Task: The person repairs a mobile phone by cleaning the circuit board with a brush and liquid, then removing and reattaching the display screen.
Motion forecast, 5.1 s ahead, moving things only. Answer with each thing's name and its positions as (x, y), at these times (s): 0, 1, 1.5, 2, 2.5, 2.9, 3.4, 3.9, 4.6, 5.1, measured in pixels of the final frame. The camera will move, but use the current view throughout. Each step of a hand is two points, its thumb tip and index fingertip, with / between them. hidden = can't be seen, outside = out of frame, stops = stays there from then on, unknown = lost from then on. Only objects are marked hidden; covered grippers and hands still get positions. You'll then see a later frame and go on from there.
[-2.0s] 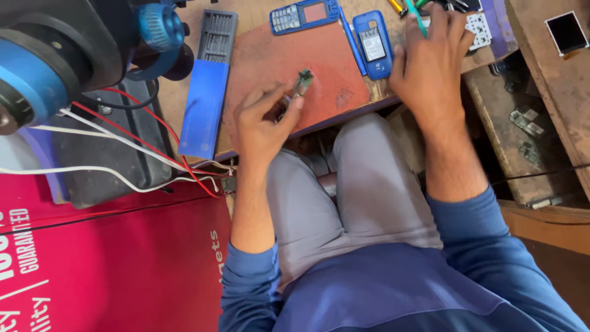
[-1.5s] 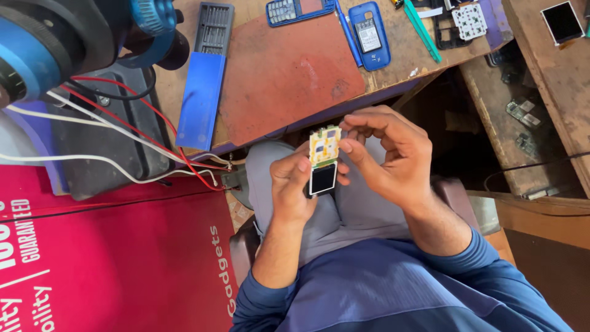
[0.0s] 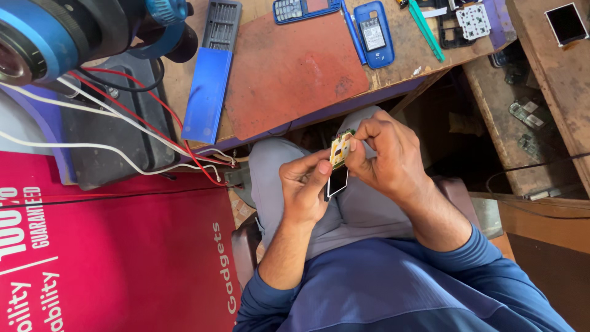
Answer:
green phone circuit board with screen: (339, 164) (331, 156) (323, 153) (319, 148) (319, 143) (318, 142) (313, 140) (310, 136) (306, 132) (304, 130)
white and yellow keypad dome sheet: (340, 149) (329, 141) (322, 135) (320, 132) (318, 129) (317, 128) (311, 128) (308, 129) (305, 126) (303, 125)
left hand: (326, 166)/(334, 151) (317, 156)/(325, 144) (305, 149)/(326, 139) (303, 143)/(324, 133) (305, 137)/(324, 128) (304, 136)/(321, 126) (301, 135)/(317, 126) (296, 133)/(314, 124) (292, 129)/(309, 117) (293, 131)/(307, 117)
right hand: (347, 137)/(363, 133) (337, 138)/(350, 137) (335, 125)/(343, 122) (331, 130)/(340, 118) (335, 128)/(334, 123) (332, 129)/(333, 123) (327, 129)/(327, 124) (326, 131)/(325, 125) (322, 126)/(321, 121) (317, 126)/(317, 121)

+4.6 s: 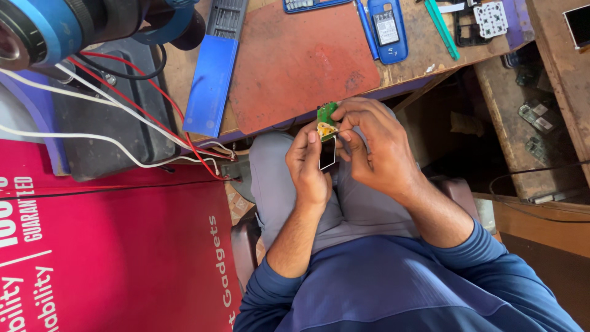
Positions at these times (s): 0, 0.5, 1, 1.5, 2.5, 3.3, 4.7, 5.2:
green phone circuit board with screen: (327, 136) (325, 135) (319, 129) (309, 114) (282, 62) (285, 49) (287, 59) (284, 58)
white and yellow keypad dome sheet: (326, 130) (324, 129) (327, 131) (328, 117) (338, 15) (339, 20) stops
left hand: (311, 132)/(328, 120) (313, 134)/(326, 120) (313, 131)/(319, 118) (307, 120)/(302, 106) (267, 44)/(285, 49) (282, 53)/(274, 36) (289, 76)/(273, 37) (287, 76)/(265, 38)
right hand: (346, 131)/(347, 127) (341, 132)/(343, 127) (340, 130)/(340, 125) (343, 110)/(342, 108) (366, 44)/(347, 31) (390, 37)/(377, 16) outside unknown

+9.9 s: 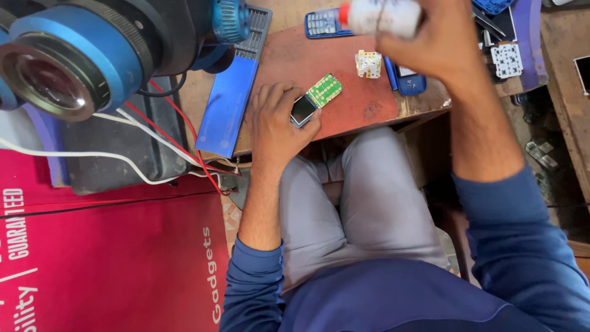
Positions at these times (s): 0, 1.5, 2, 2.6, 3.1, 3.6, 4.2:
green toothbrush: hidden (451, 53) (451, 53) (359, 103) (353, 115) (347, 120) (356, 107)

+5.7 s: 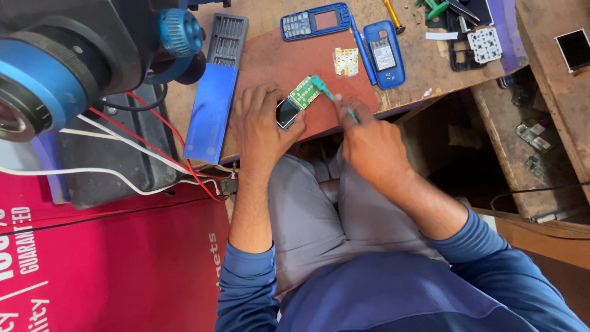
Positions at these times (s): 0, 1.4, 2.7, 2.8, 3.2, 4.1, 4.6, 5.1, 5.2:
green toothbrush: (341, 105) (327, 109) (327, 118) (324, 117) (335, 107) (334, 123) (325, 117) (354, 105) (355, 99)
right hand: (347, 137)/(332, 105) (342, 134)/(324, 97) (341, 143)/(321, 106) (341, 141)/(323, 106) (344, 141)/(328, 106) (350, 142)/(333, 109) (342, 136)/(324, 105) (363, 131)/(352, 97) (360, 129)/(350, 98)

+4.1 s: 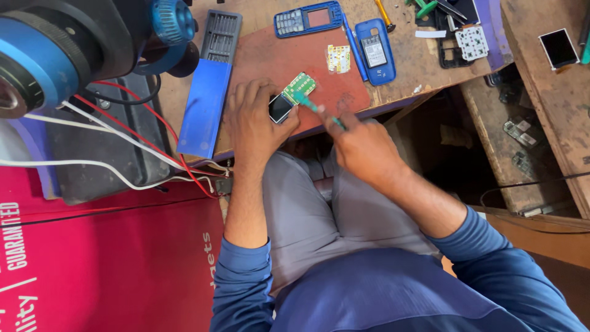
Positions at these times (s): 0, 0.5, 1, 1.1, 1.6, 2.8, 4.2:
green toothbrush: (327, 117) (319, 112) (347, 100) (348, 93) (329, 120) hidden (341, 54)
small clear dropper bottle: hidden hidden hidden hidden hidden outside (351, 97)
right hand: (343, 136)/(326, 104) (336, 130)/(318, 100) (356, 125)/(345, 91) (353, 123)/(343, 92) (342, 146)/(327, 111) outside (339, 100)/(345, 82)

